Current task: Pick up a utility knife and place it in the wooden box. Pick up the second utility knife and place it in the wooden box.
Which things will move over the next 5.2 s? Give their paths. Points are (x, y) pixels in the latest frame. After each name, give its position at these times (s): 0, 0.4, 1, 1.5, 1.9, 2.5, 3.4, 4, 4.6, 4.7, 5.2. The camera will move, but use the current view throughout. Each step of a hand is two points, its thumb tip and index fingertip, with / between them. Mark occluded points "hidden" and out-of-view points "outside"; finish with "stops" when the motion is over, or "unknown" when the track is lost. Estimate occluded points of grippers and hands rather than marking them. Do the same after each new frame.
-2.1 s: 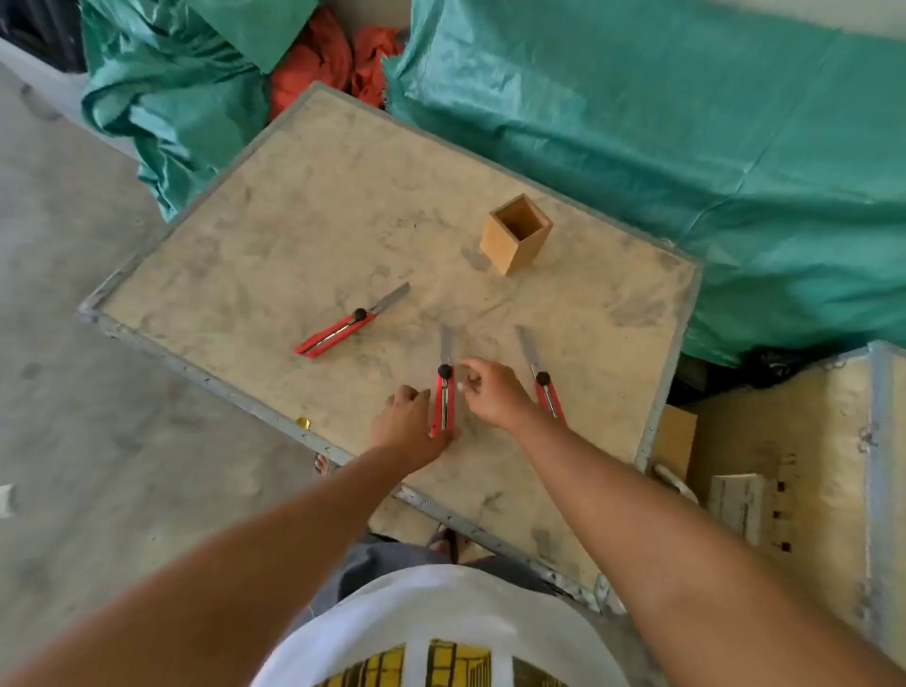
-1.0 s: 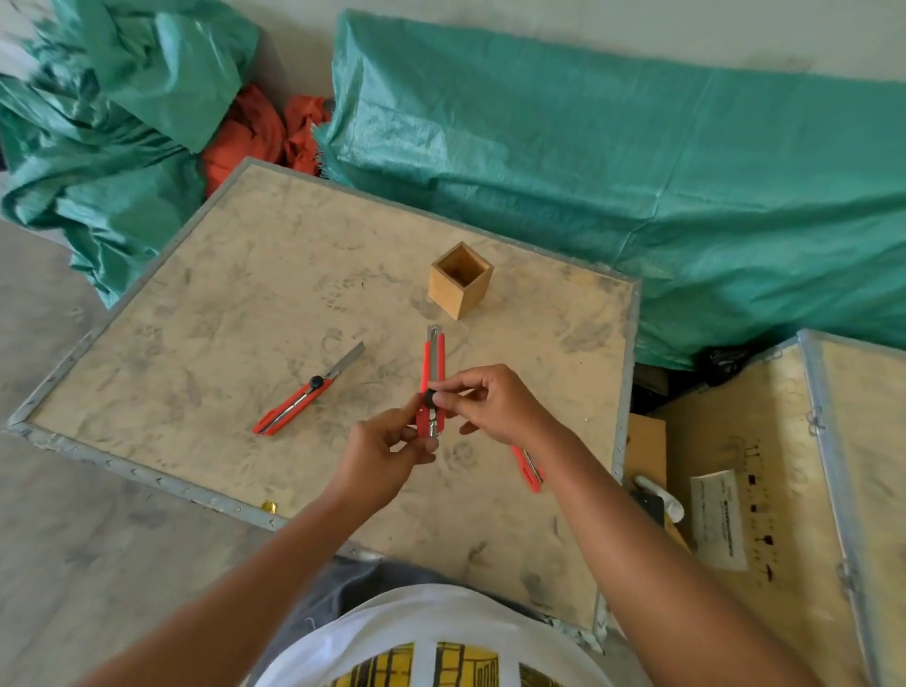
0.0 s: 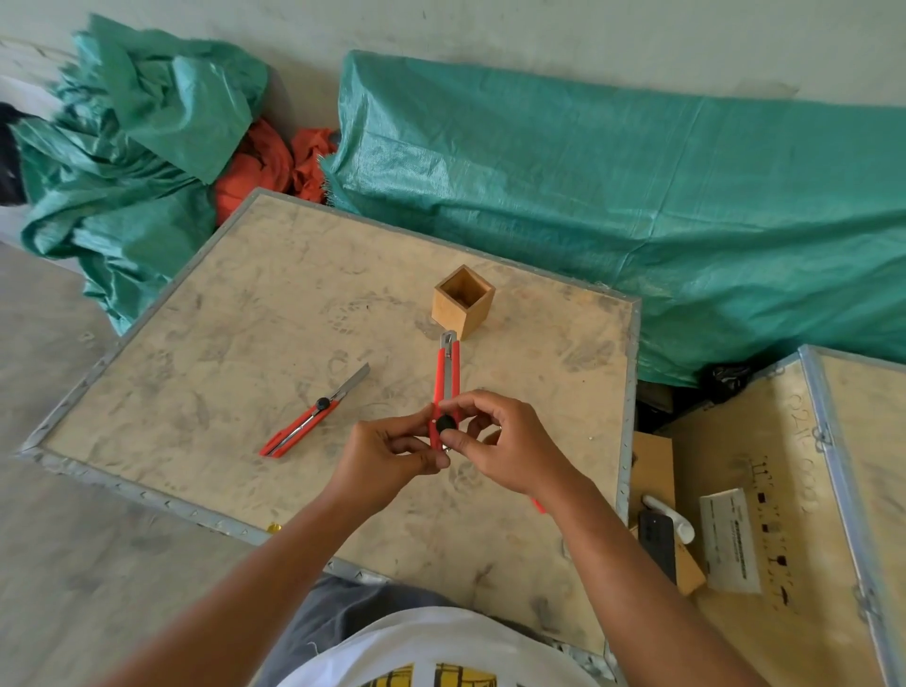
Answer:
red utility knife: (446, 390) (459, 381) (496, 259) (476, 289) stops
red utility knife: (302, 425) (302, 425) hidden hidden hidden (301, 419) (395, 395) (451, 379) (461, 353) (464, 348) (479, 344)
left hand: (442, 462)/(439, 410) (448, 447)/(453, 394) (460, 298)/(444, 263) (462, 305)/(449, 277) (409, 337)/(402, 320) (295, 441)/(284, 420) (391, 441)/(382, 396) (438, 448)/(437, 403) (448, 422)/(451, 374) (451, 420)/(452, 373) (457, 416)/(465, 372)
right hand: (444, 434)/(443, 411) (463, 384)/(465, 374) (501, 268)/(496, 250) (492, 288)/(485, 271) (452, 327)/(455, 308) (318, 408)/(322, 395) (411, 361)/(412, 353) (453, 394)/(447, 378) (451, 388)/(453, 365) (456, 385)/(454, 365) (462, 373)/(483, 370)

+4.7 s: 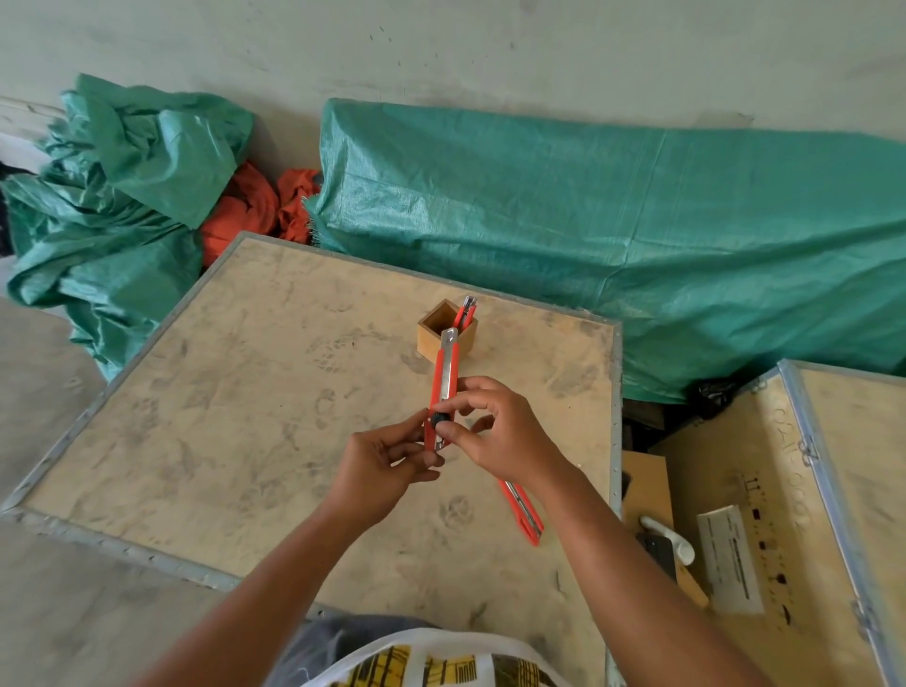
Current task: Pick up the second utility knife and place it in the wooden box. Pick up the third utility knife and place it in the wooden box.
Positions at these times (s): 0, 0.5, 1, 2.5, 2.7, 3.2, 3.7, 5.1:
red utility knife: (443, 388) (457, 384) (468, 315) (442, 310) stops
red utility knife: (520, 507) (520, 507) (520, 507) (520, 507) (517, 499) (509, 504) (478, 468) (457, 439)
left hand: (434, 460)/(433, 413) (439, 456)/(446, 411) (443, 366)/(443, 334) (487, 450)/(468, 428) (512, 505)/(491, 482) (507, 528)/(507, 503) (459, 504)/(468, 473) (442, 494)/(445, 464)
right hand: (437, 425)/(434, 405) (442, 414)/(463, 409) (471, 326)/(471, 306) (515, 419)/(504, 409) (514, 464)/(499, 451) (511, 478)/(505, 465) (497, 436)/(490, 420) (453, 478)/(463, 463)

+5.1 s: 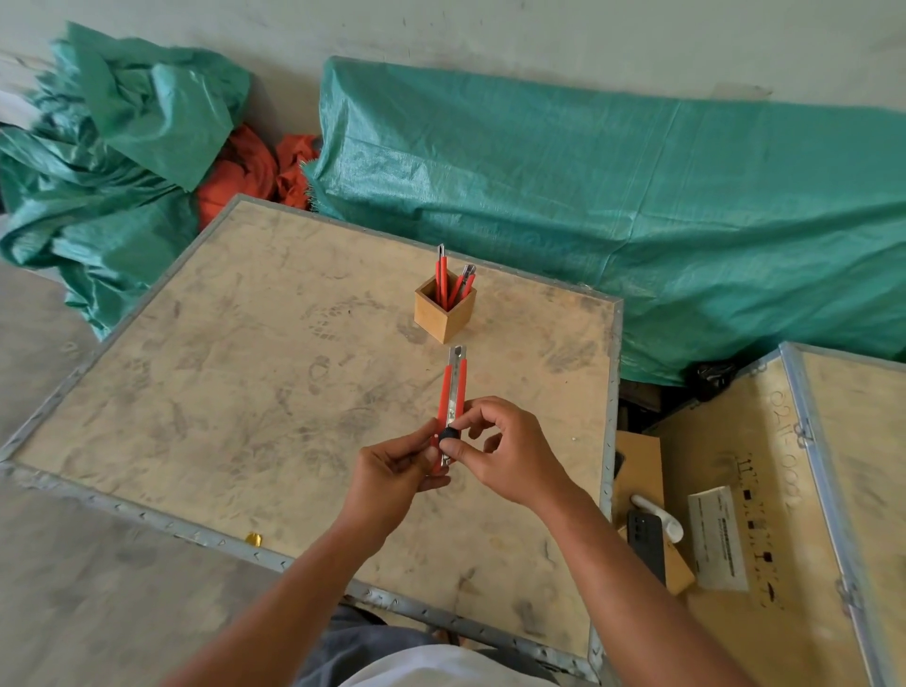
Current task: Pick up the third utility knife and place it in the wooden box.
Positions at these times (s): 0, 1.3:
red utility knife: (450, 405) (460, 255)
left hand: (433, 458)/(438, 429) (450, 309)/(429, 288)
right hand: (445, 441)/(455, 427) (466, 274)/(459, 262)

